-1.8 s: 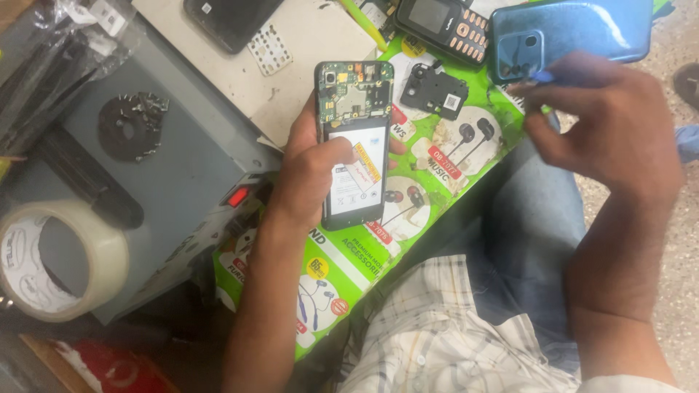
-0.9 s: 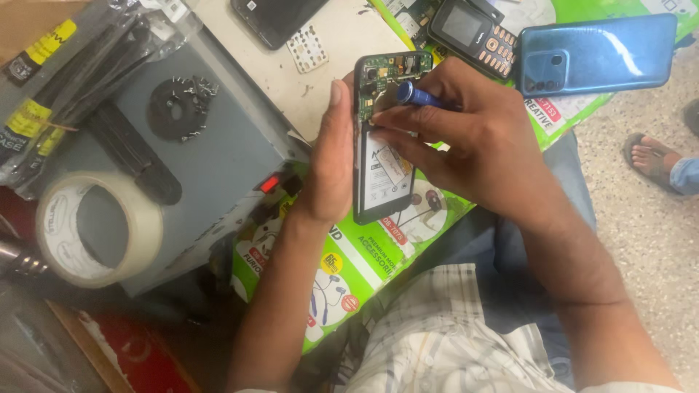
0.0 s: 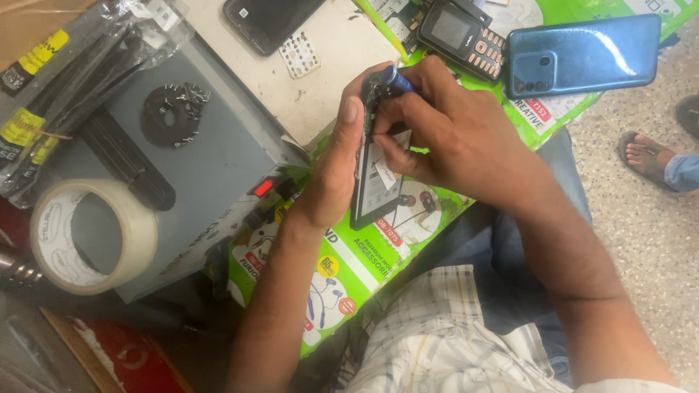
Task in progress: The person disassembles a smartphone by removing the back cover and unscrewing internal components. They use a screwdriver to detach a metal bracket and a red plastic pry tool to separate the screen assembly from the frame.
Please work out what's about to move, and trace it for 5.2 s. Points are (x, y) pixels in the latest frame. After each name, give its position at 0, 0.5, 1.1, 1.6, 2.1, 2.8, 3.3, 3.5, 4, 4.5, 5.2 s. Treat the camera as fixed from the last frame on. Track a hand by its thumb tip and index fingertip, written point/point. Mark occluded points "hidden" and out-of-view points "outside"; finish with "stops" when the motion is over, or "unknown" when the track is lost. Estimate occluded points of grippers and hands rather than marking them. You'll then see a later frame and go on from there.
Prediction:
blue precision screwdriver: (396, 84) (399, 84) (390, 88) (397, 88) (398, 118) (436, 79) (430, 139) stops
left hand: (346, 103)/(396, 67) (348, 103)/(397, 74) (357, 112)/(396, 75) (350, 106)/(392, 73) (353, 99)/(391, 64) (362, 130)/(378, 45) (360, 138)/(382, 45) (360, 144)/(379, 42) (378, 162)/(390, 56) (379, 182)/(411, 71) (345, 112)/(397, 63)
right hand: (383, 143)/(392, 123) (396, 157)/(394, 131) (395, 159)/(400, 134) (407, 152)/(407, 128) (397, 155)/(386, 137) (451, 116)/(440, 101) (453, 110)/(437, 96) (489, 86)/(469, 80) (400, 143)/(473, 109) (395, 151)/(462, 117) (398, 144)/(399, 117)

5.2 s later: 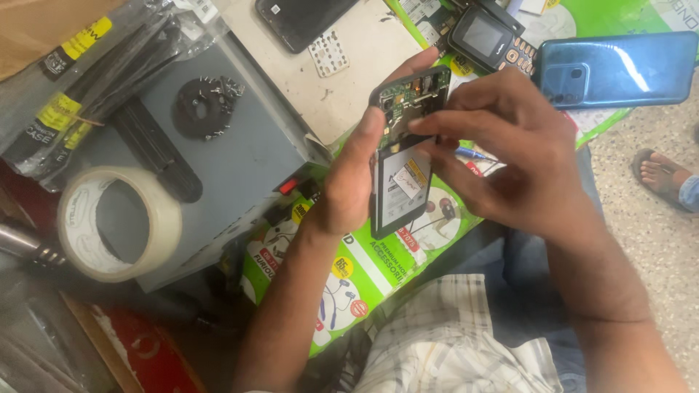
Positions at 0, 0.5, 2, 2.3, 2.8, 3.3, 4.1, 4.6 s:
opened smartphone with exposed circuit board and battery: (404, 152) (403, 149) (403, 151) (402, 150) (401, 180) (396, 230) stops
left hand: (374, 118)/(427, 69) (354, 102)/(422, 68) (376, 135)/(419, 63) (385, 133)/(415, 66) (398, 130)/(405, 102) (417, 202)/(434, 162) (407, 208)/(402, 203) (405, 202)/(401, 202)
right hand: (423, 151)/(428, 124) (410, 166)/(420, 137) (410, 166)/(420, 141) (421, 148)/(428, 124) (434, 155)/(434, 142) (441, 211)/(434, 200) (436, 211)/(431, 202) (429, 214)/(424, 202)

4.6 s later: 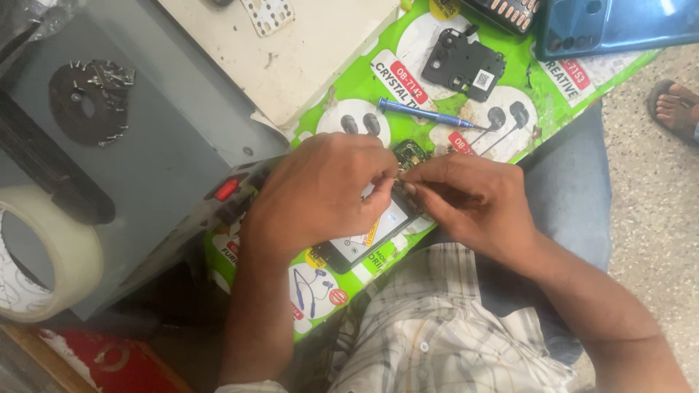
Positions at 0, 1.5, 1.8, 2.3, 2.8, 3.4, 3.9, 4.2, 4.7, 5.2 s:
opened smartphone with exposed circuit board and battery: (378, 210) (379, 204) (382, 203) (409, 197) (414, 212) (400, 190) (446, 188) (420, 189) (371, 162) (378, 159)
left hand: (387, 180)/(382, 179) (383, 189)/(384, 181) (395, 192)/(378, 154) (404, 225)/(398, 143) (438, 250)/(419, 174) (395, 175)/(429, 71) (437, 134)/(492, 105) (391, 104)/(461, 95) (299, 71)/(395, 66) (303, 76)/(407, 61)
right hand: (417, 188)/(411, 173) (432, 181)/(426, 170) (443, 174)/(442, 160) (461, 168)/(462, 154) (545, 198)/(551, 188) (431, 241)/(438, 173) (474, 175)/(483, 154) (445, 163)/(446, 139) (395, 131)/(393, 112) (390, 123)/(395, 105)

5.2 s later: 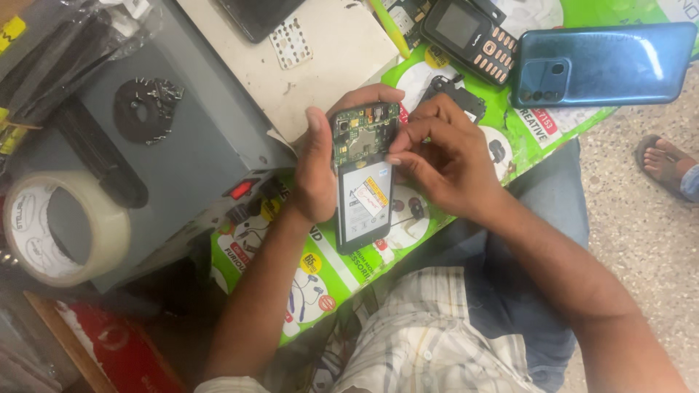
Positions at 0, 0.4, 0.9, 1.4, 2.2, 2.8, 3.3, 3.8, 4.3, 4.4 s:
opened smartphone with exposed circuit board and battery: (364, 176) (365, 170) (373, 177) (374, 175) (351, 174) (333, 171) (340, 181) (349, 177) (355, 174) (355, 178)
left hand: (307, 108)/(390, 103) (303, 111)/(385, 93) (327, 113)/(395, 108) (330, 112)/(393, 109) (295, 100)/(363, 96) (286, 100)/(349, 99) (302, 112)/(361, 111) (311, 113)/(373, 120) stops
right hand: (376, 149)/(380, 135) (393, 158)/(386, 140) (392, 145)/(393, 137) (398, 148)/(398, 139) (459, 163)/(456, 155) outside/(534, 381) outside (583, 392)/(566, 378) (561, 371)/(542, 358) outside/(571, 385)

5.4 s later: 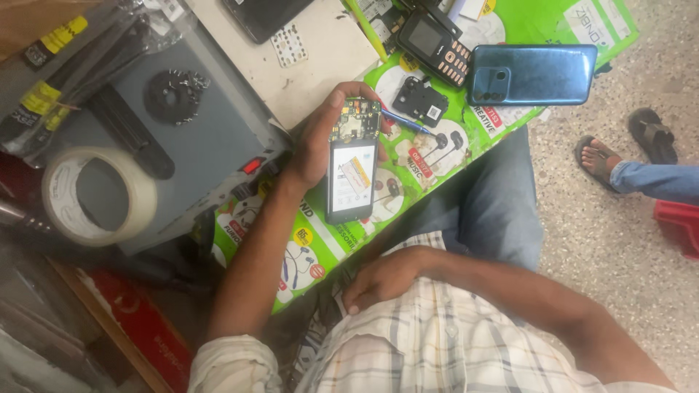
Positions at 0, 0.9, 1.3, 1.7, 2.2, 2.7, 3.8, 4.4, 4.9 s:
opened smartphone with exposed circuit board and battery: (353, 159) (350, 163) (351, 164) (352, 163) (352, 166) (349, 175) (352, 181) (352, 169) (350, 174)
left hand: (338, 94)/(375, 101) (340, 102)/(372, 104) (345, 101)/(375, 103) (349, 105)/(375, 104) (350, 109)/(374, 108) (347, 110)/(370, 111) (352, 124)/(373, 122) (338, 113)/(375, 113) (334, 111)/(373, 112)
right hand: (345, 319)/(349, 326) (344, 329)/(343, 334) (359, 305)/(362, 313) (365, 310)/(370, 317) (360, 326)/(365, 330) (351, 336)/(352, 338) (358, 339)/(353, 348) (354, 340)/(356, 346) (349, 350)/(350, 355)

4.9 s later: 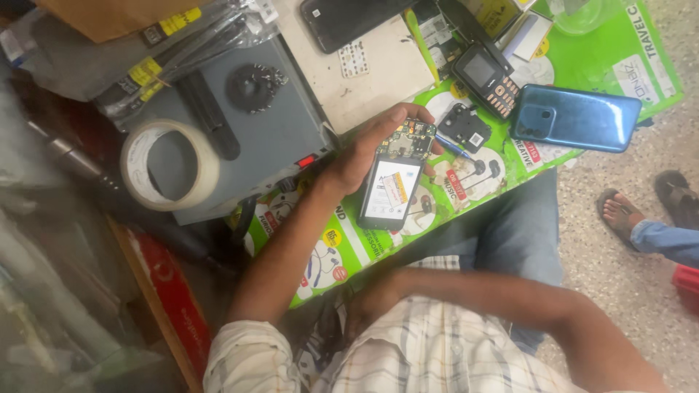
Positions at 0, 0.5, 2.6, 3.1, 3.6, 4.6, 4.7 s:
opened smartphone with exposed circuit board and battery: (398, 174) (398, 176) (386, 170) (386, 171) (383, 167) (403, 171) (404, 172)
left hand: (400, 113)/(430, 122) (403, 114)/(430, 123) (409, 108)/(425, 115) (408, 109)/(422, 111) (398, 105)/(417, 110) (397, 132)/(416, 118) (398, 133)/(415, 120)
right hand: (350, 347)/(348, 353) (354, 337)/(352, 338) unknown

